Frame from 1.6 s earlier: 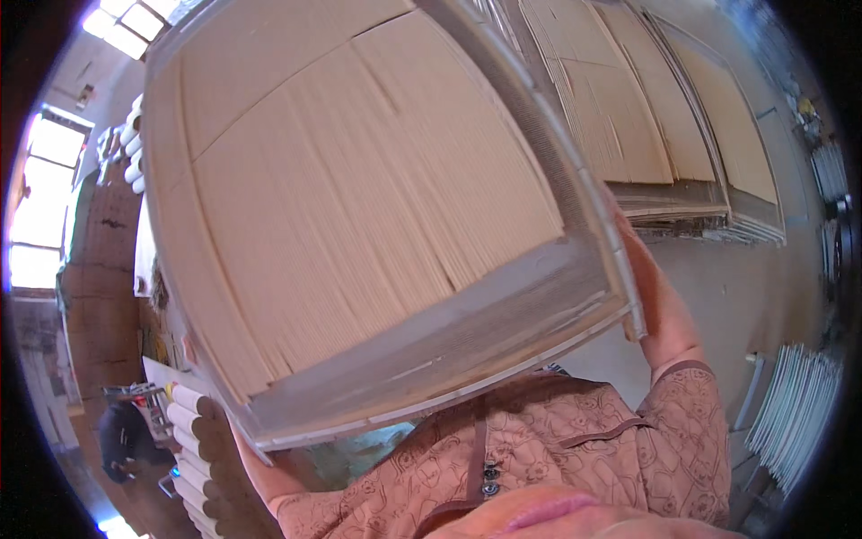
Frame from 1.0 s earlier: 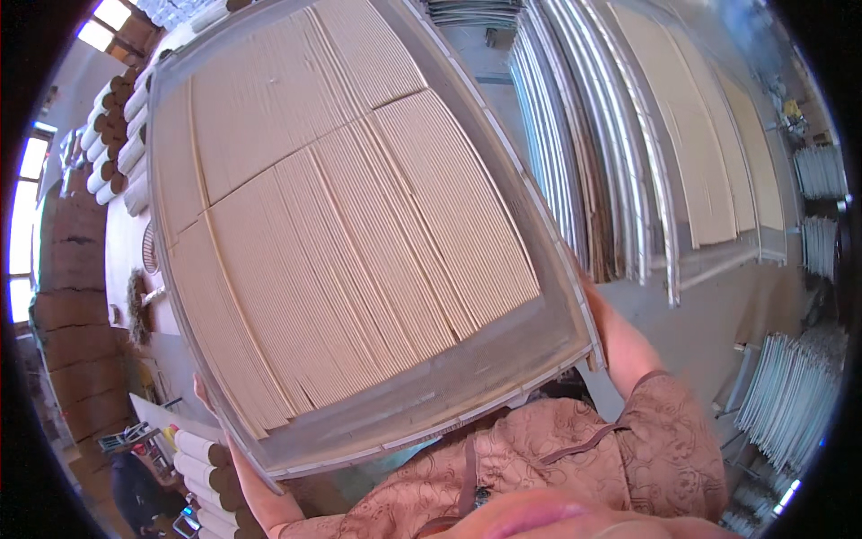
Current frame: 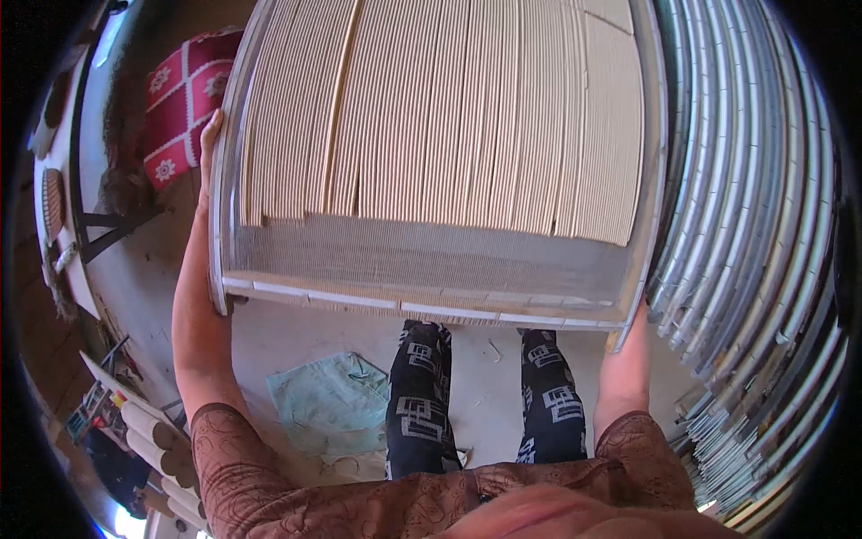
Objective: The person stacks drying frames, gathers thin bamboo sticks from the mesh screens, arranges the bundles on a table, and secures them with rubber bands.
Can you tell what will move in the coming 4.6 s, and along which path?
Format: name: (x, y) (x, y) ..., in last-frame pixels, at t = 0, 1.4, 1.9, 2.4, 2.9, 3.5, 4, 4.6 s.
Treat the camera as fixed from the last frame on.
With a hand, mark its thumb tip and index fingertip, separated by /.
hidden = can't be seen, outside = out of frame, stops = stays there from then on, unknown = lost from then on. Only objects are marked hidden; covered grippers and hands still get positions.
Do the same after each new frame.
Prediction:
mesh drying frames with bamboo sticks: (828, 216) (828, 216) (828, 216) (828, 216) (798, 175) (799, 177) (801, 193) (790, 191)
left hand: (212, 118)/(249, 111) (297, 271)/(297, 245) (779, 443)/(767, 369) unknown
right hand: (646, 240)/(620, 235) (629, 268)/(643, 245) (616, 418)/(602, 409) (775, 430)/(760, 416) unknown

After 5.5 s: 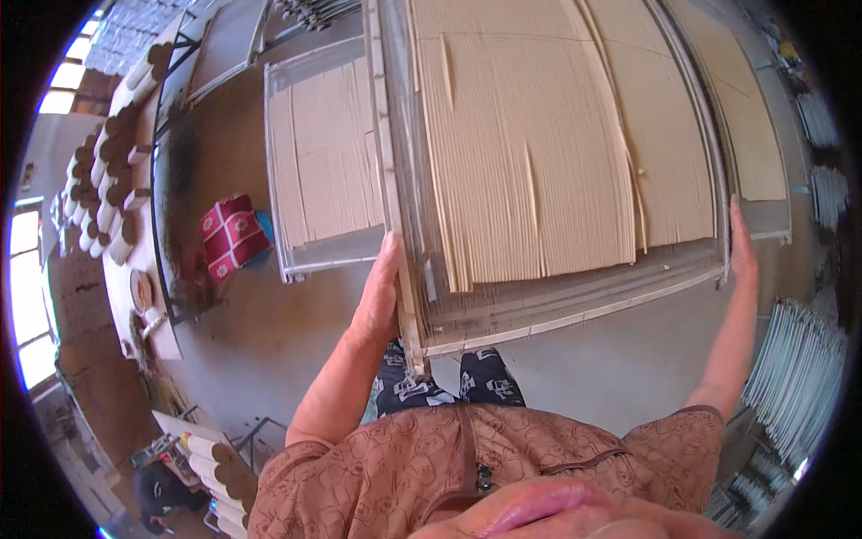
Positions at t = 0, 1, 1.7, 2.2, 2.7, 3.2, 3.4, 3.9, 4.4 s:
mesh drying frames with bamboo sticks: (545, 115) (510, 108) (336, 164) (202, 243) (233, 211) (308, 177) (323, 183) (333, 195) (325, 160)
left hand: (385, 230)/(419, 226) (340, 192)/(370, 200) (223, 266)/(258, 256) (155, 342)/(180, 330) (184, 311)/(209, 302) (235, 237)/(256, 238) (250, 225)/(271, 227) (257, 224)/(271, 227) (359, 266)/(369, 252)
right hand: (736, 202)/(720, 205) (708, 206)/(687, 209) (663, 239)/(644, 227) (386, 285)/(409, 269) (375, 259)/(396, 253) (426, 214)/(449, 216) (441, 206)/(459, 208) (440, 201)/(460, 204) (434, 336)/(441, 322)

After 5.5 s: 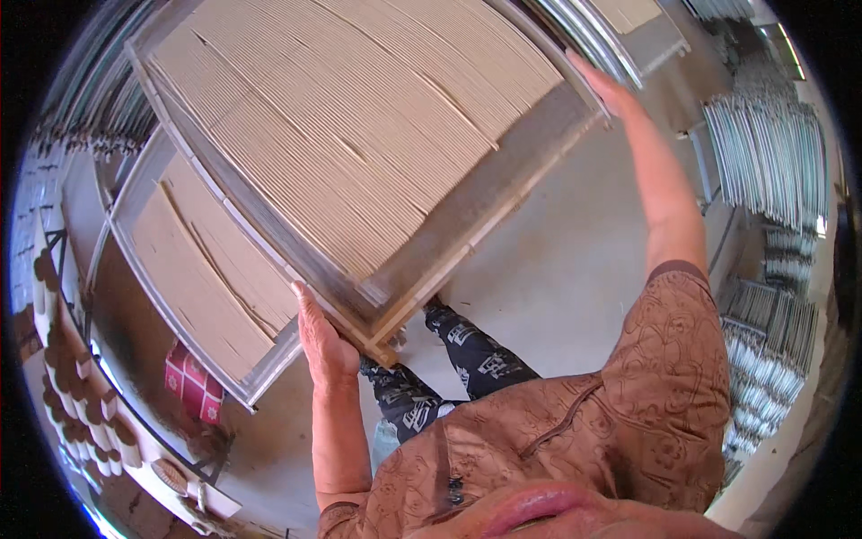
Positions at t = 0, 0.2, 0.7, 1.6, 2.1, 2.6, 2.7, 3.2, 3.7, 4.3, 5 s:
mesh drying frames with bamboo sticks: (357, 108) (346, 101) (264, 150) (175, 344) (202, 290) (189, 293) (201, 278) stops
mesh drying frames with bamboo sticks: hidden hidden hidden (318, 110) (318, 110) (318, 110) (318, 110) (318, 110) (348, 106) (341, 106) (224, 229)
left hand: (289, 289)/(315, 275) (265, 311)/(303, 293) (233, 371)/(265, 356) (210, 465)/(228, 455) (197, 395)/(218, 392) (211, 394)/(218, 386) (217, 407)/(218, 400) (323, 305)/(327, 286) (329, 274)/(330, 269) (312, 281)/(332, 277) (245, 403)/(262, 396)
right hand: (563, 59)/(570, 62) (558, 69)/(559, 75) (560, 97)/(567, 104) (318, 325)/(350, 317) (326, 268)/(355, 267) (347, 301)/(361, 272) (345, 340)/(344, 312) (425, 319)/(422, 300) (553, 88)/(572, 84) (545, 78)/(545, 79) (484, 174)/(493, 190)

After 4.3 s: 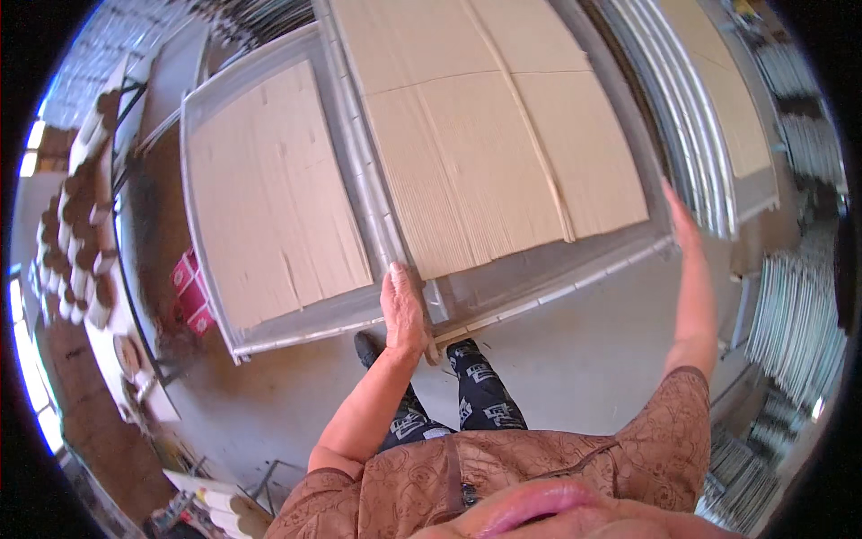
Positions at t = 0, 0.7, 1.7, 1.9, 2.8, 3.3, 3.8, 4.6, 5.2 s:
mesh drying frames with bamboo sticks: (498, 121) (349, 169) (267, 206) (279, 196) (276, 190) stops
left hand: (399, 264)/(416, 270) (264, 336)/(283, 337) (217, 321)/(232, 322) (227, 311)/(240, 310) (323, 427)/(327, 425) (342, 452)/(342, 453) (286, 451)/(291, 452) (237, 468)/(246, 471) (173, 428)/(183, 429)
right hand: (671, 187)/(667, 186) (597, 252)/(591, 266) (409, 267)/(436, 279) (417, 261)/(446, 267) (401, 409)/(409, 391) (396, 424)/(401, 405) (353, 407)/(360, 401) (234, 430)/(246, 430) (194, 399)/(206, 402)

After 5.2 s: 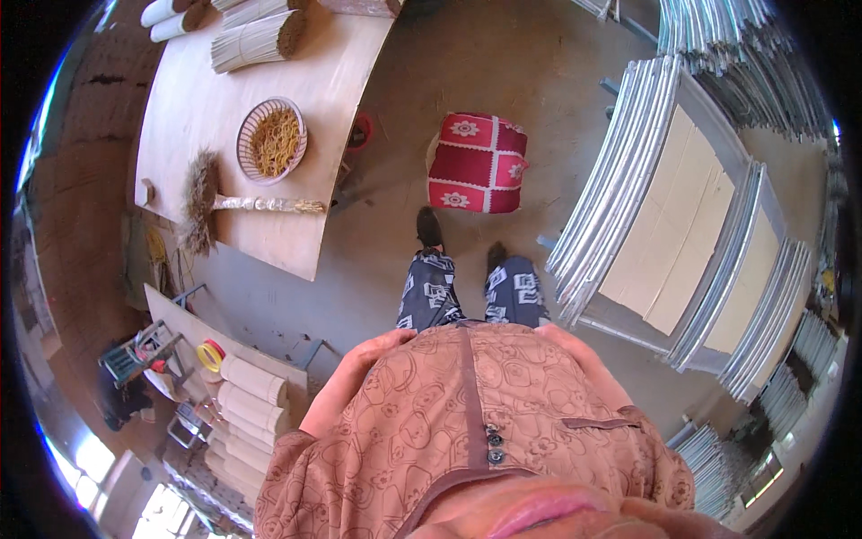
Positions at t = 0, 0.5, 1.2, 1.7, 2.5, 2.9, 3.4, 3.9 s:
left hand: (419, 348)/(420, 347) (419, 308)/(420, 305) (436, 162)/(432, 170) (398, 154)/(400, 160) (420, 179)/(419, 189) (420, 168)/(418, 177) (435, 176)/(433, 179) (423, 184)/(423, 182)
right hand: (530, 337)/(529, 341) (536, 293)/(534, 297) (559, 232)/(551, 238) (520, 160)/(522, 157) (480, 144)/(477, 134) (485, 171)/(478, 152) (479, 173)/(475, 161) (486, 150)/(484, 147)

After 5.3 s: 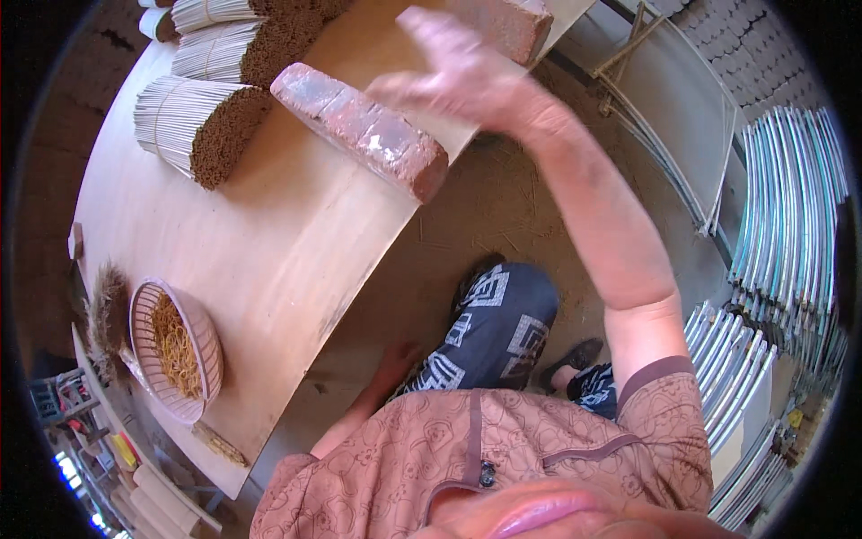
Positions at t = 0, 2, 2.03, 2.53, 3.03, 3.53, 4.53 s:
left hand: (417, 353)/(414, 347) (657, 482)/(673, 491) (659, 487)/(674, 497) (653, 500)/(664, 508) stops
right hand: (385, 93)/(417, 28) (707, 520)/(708, 520) (701, 521)/(701, 522) (681, 518)/(680, 522) (687, 507)/(687, 506) (680, 528)/(677, 529) (693, 509)/(691, 511)

